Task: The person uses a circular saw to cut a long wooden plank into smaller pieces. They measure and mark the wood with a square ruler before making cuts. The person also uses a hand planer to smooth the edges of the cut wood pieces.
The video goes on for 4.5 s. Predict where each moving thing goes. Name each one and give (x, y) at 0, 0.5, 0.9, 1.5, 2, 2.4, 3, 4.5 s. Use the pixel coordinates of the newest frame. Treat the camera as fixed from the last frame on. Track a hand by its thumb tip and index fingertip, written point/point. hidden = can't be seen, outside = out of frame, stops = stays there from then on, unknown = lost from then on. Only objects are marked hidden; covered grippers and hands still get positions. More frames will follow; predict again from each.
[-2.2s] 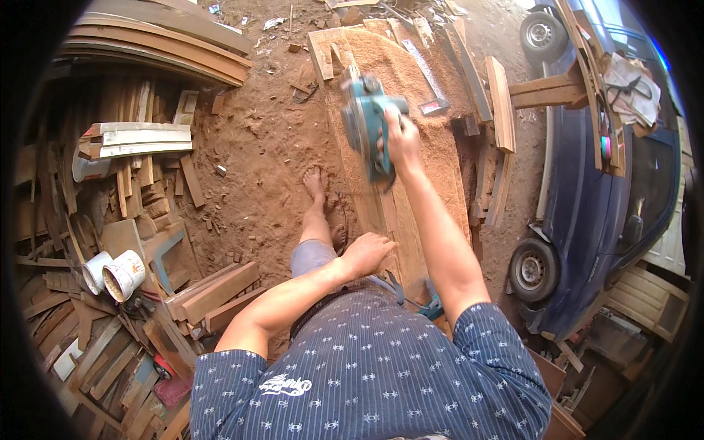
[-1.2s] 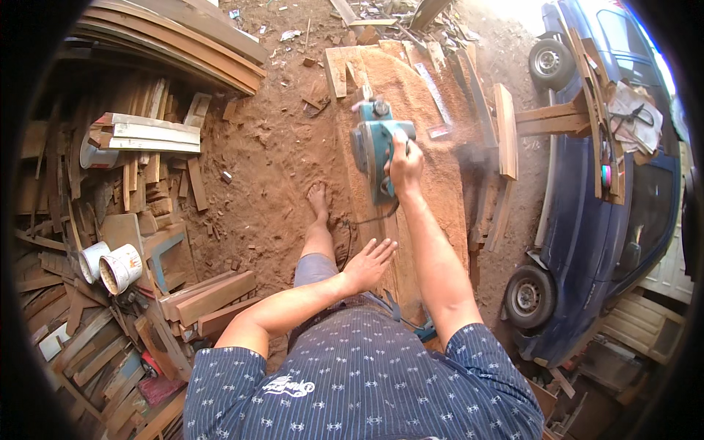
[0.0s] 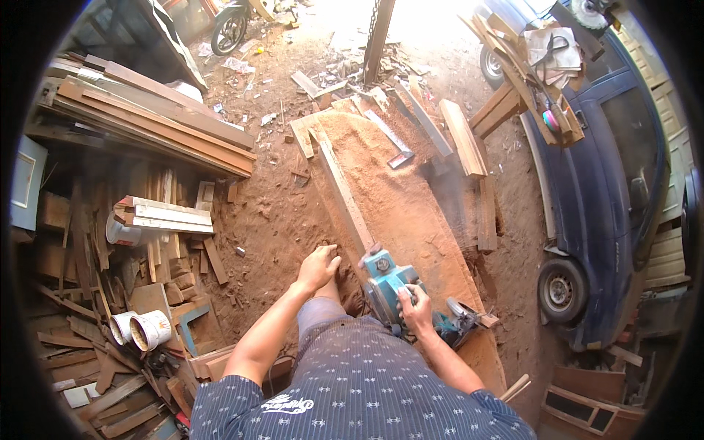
teal electric hand planer: (392, 289) (418, 255) (427, 250) (428, 249) (425, 244) (429, 239) stops
wooden plank: (345, 198) (339, 195) (333, 191) (306, 129) (274, 106) (278, 108) (326, 128) (334, 120)
left hand: (339, 261)/(334, 247) (372, 267)/(366, 240) (355, 231)/(332, 200) (326, 131)/(290, 124) (291, 126)/(267, 121) (309, 185)/(324, 159) (326, 177)/(324, 186) (323, 155)/(354, 156)
right hand: (402, 289)/(400, 290) (429, 238)/(431, 244) (435, 238)/(438, 244) (436, 243)/(437, 249) (431, 232)/(450, 227) (350, 193)/(360, 167) (336, 168)/(352, 162) (330, 180)/(350, 148)

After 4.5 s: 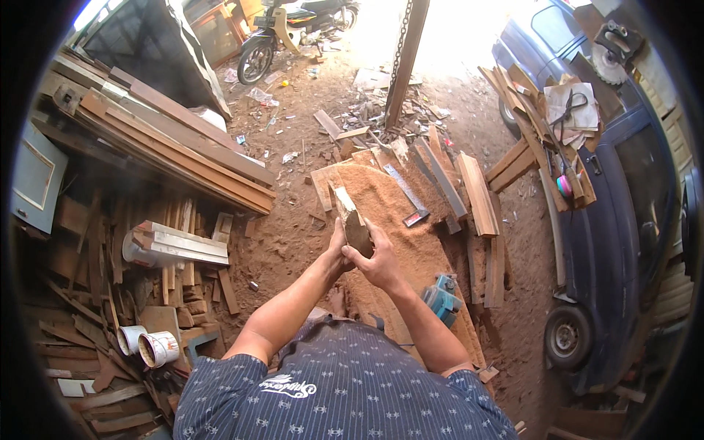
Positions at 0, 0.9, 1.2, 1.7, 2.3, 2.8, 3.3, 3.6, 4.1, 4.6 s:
teal electric hand planer: (440, 301) (440, 301) (440, 301) (433, 306) (394, 330) (362, 276) (325, 199) (333, 218) (377, 303) (421, 340)
wooden plank: (351, 220) (350, 251) (342, 240) (349, 258) (345, 261) (330, 244) stops
left hand: (339, 216)/(369, 218) (385, 286)/(359, 288) (378, 273)/(354, 275) (372, 265)/(352, 265) (364, 254)/(355, 233) (327, 271)/(317, 264) (285, 346)/(275, 345) (290, 317)/(280, 313) (338, 272)/(327, 260) (390, 312)/(379, 286)
right hand: (345, 252)/(366, 219) (390, 332)/(398, 318) (385, 317)/(397, 301) (440, 302)/(442, 304) (411, 337)/(410, 342) (384, 279)/(384, 288) (343, 184)/(342, 201) (349, 205)/(350, 221) (397, 310)/(394, 318) (445, 330)/(435, 335)

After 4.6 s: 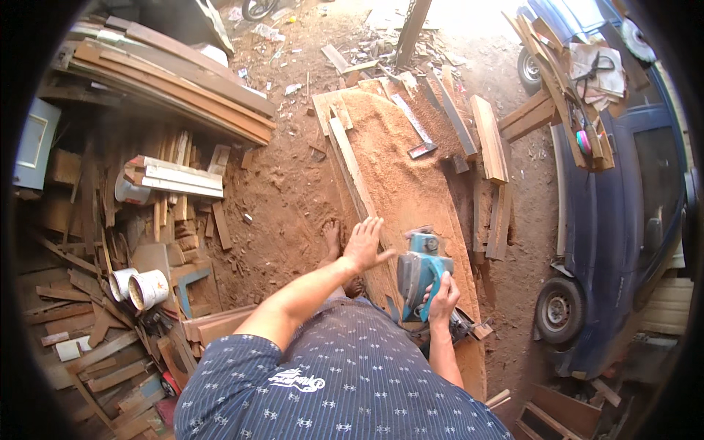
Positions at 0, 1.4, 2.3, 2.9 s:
teal electric hand planer: (421, 277) (444, 260) (401, 215) (401, 215)
wooden plank: (354, 187) (339, 149) (286, 131) (282, 115)
metal square ruler: (415, 124) (415, 124) (410, 120) (400, 99)
left hand: (389, 246)/(379, 216) (341, 132)/(335, 130) (254, 128)/(247, 127) (262, 105)/(250, 103)
right hand: (446, 272)/(434, 277) (448, 245)/(446, 251) (420, 157)/(431, 158) (420, 128)/(424, 134)

